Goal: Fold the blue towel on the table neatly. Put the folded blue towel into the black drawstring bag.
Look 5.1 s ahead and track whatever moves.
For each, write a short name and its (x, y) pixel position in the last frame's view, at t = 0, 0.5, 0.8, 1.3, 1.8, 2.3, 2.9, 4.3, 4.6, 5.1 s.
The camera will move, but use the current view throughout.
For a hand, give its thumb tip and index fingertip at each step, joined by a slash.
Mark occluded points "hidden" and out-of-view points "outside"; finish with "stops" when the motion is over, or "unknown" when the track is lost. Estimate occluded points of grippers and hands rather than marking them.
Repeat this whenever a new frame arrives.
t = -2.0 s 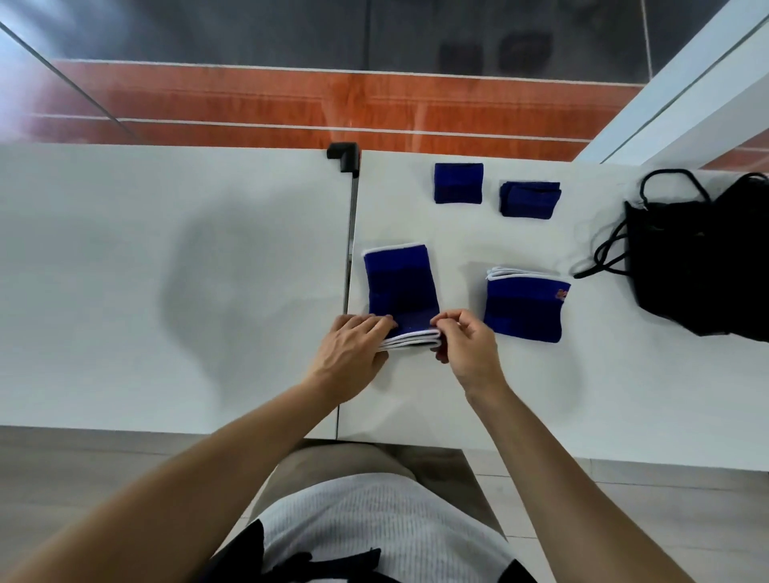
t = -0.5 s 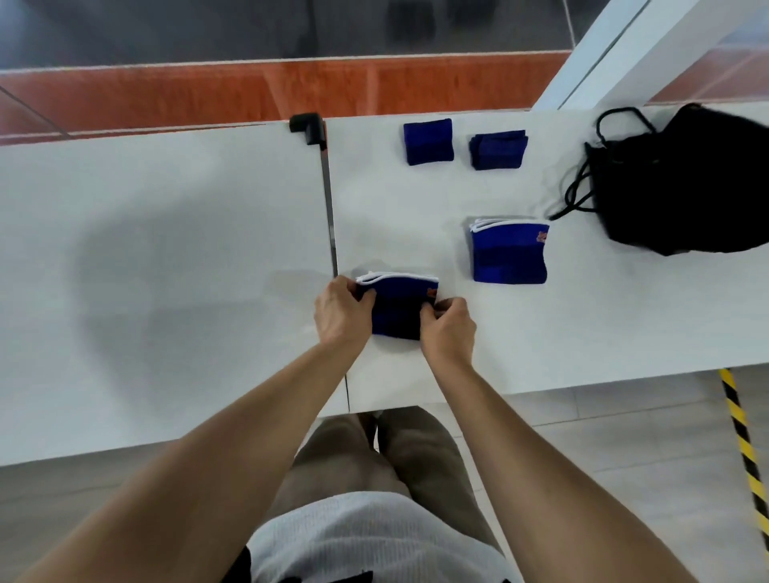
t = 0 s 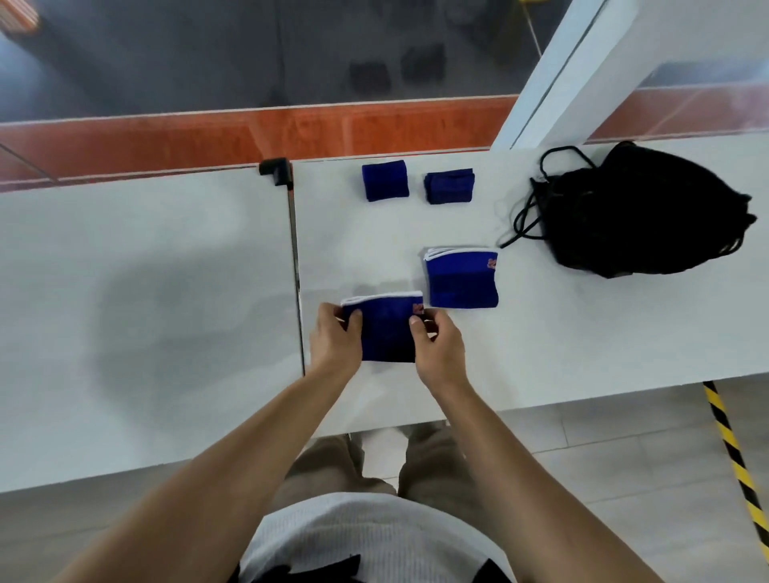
blue towel with white trim: (386, 326) (470, 276) (473, 271) (479, 273) (474, 269) stops
small folded blue cloth: (386, 180) (386, 180) (386, 180) (386, 180) (386, 180) (386, 180) (399, 206) (563, 184) (625, 187) (597, 203)
small folded blue cloth: (449, 186) (449, 186) (449, 186) (449, 186) (449, 186) (449, 186) (448, 202) (626, 205) (634, 221) hidden
left hand: (352, 309)/(346, 315) (440, 255)/(431, 260) (444, 248)/(433, 255) (445, 275)/(455, 248) (454, 279)/(456, 248) (435, 224)/(436, 203) (397, 212)/(397, 187) (578, 188)/(574, 162) (635, 188)/(630, 170) (604, 203)/(603, 190)
right hand: (418, 316)/(418, 315) (499, 265)/(496, 270) (504, 258)/(500, 267) (505, 266)/(507, 257) (496, 281)/(489, 260) (491, 207)/(484, 195) (464, 212)/(455, 185) (638, 216)/(643, 198) (644, 225)/(631, 208) (636, 239)/(612, 224)

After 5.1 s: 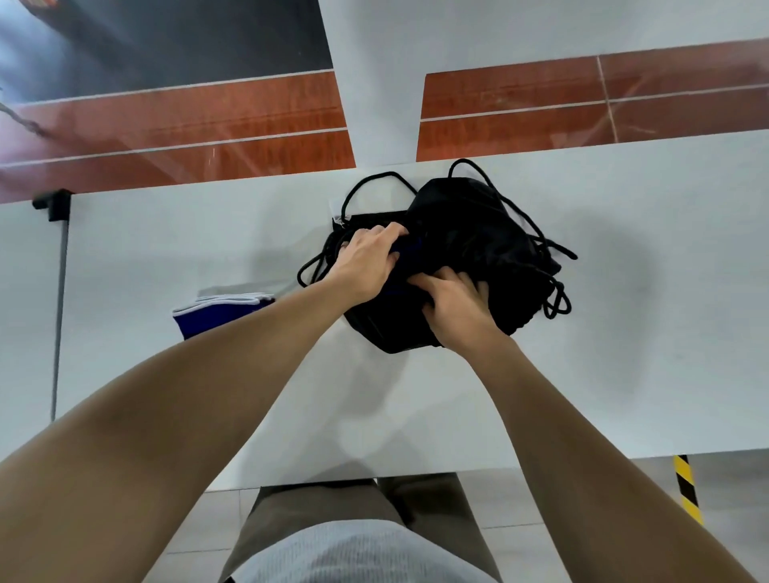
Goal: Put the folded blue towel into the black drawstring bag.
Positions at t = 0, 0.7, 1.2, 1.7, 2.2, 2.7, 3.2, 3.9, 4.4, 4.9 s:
blue towel with white trim: (219, 317) (219, 317) (219, 317) (231, 336) (243, 349) (313, 325) (427, 274) (463, 262) (462, 250) (468, 239)
left hand: (395, 253)/(404, 233) (404, 288)/(404, 239) (363, 299)/(364, 264) (211, 358)/(167, 321) (214, 356)/(210, 355) (282, 344)/(278, 326) (406, 292)/(398, 274) (393, 283)/(399, 262) (454, 301)/(462, 254) (448, 301)/(455, 258)
right hand: (429, 300)/(410, 278) (476, 221)/(462, 174) (433, 243)/(426, 203) (259, 344)/(272, 308) (246, 350)/(271, 338) (323, 319)/(338, 305) (440, 248)/(447, 241) (484, 245)/(498, 233) (495, 240)/(510, 221) (543, 182)/(533, 169)

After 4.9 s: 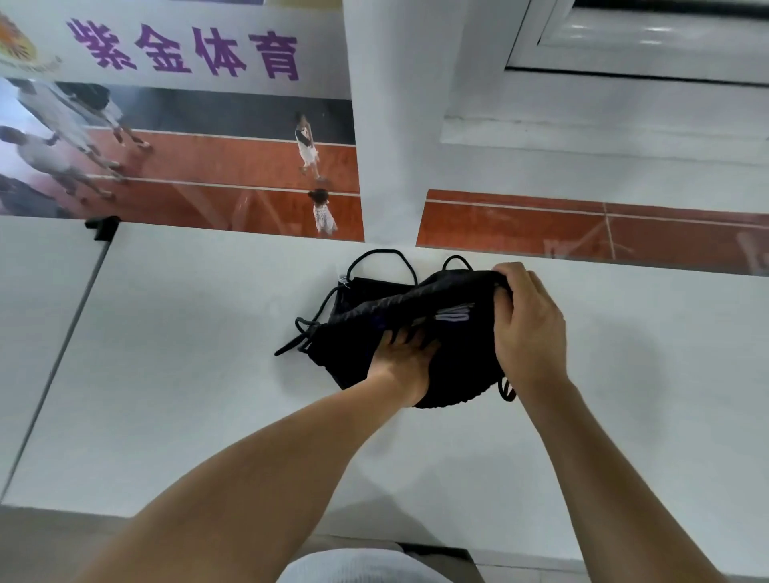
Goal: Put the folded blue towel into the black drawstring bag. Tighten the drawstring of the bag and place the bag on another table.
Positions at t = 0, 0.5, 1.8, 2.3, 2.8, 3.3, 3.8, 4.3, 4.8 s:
black drawstring bag: (415, 339) (418, 343) (308, 397) (319, 409) (341, 417) (328, 431) (336, 420) (352, 414) (261, 447)
left hand: (423, 370)/(436, 333) (359, 328)/(361, 291) (122, 340)/(136, 361) outside/(31, 341) (249, 408)/(252, 399) (243, 397)/(223, 415) (201, 339)/(195, 347) (285, 435)/(291, 386) (165, 452)/(173, 458)
right hand: (505, 287)/(499, 275) (497, 354)/(511, 330) (450, 387)/(450, 402) (629, 388)/(591, 391) (539, 367)/(550, 362) (432, 383)/(437, 427) (494, 346)/(491, 383) (420, 429)/(420, 396) (301, 399)/(301, 395)

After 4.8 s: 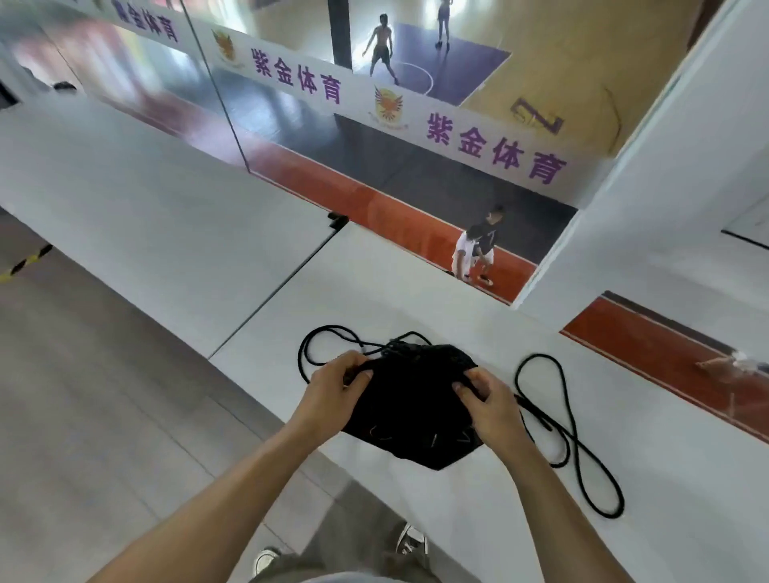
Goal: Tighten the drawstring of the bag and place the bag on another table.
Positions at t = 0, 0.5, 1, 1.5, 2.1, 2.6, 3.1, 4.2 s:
black drawstring bag: (416, 404) (89, 352) outside outside outside outside outside outside
left hand: (368, 370)/(373, 376) outside outside outside outside outside outside outside
right hand: (453, 386)/(453, 383) (129, 290)/(129, 282) outside outside outside outside outside outside

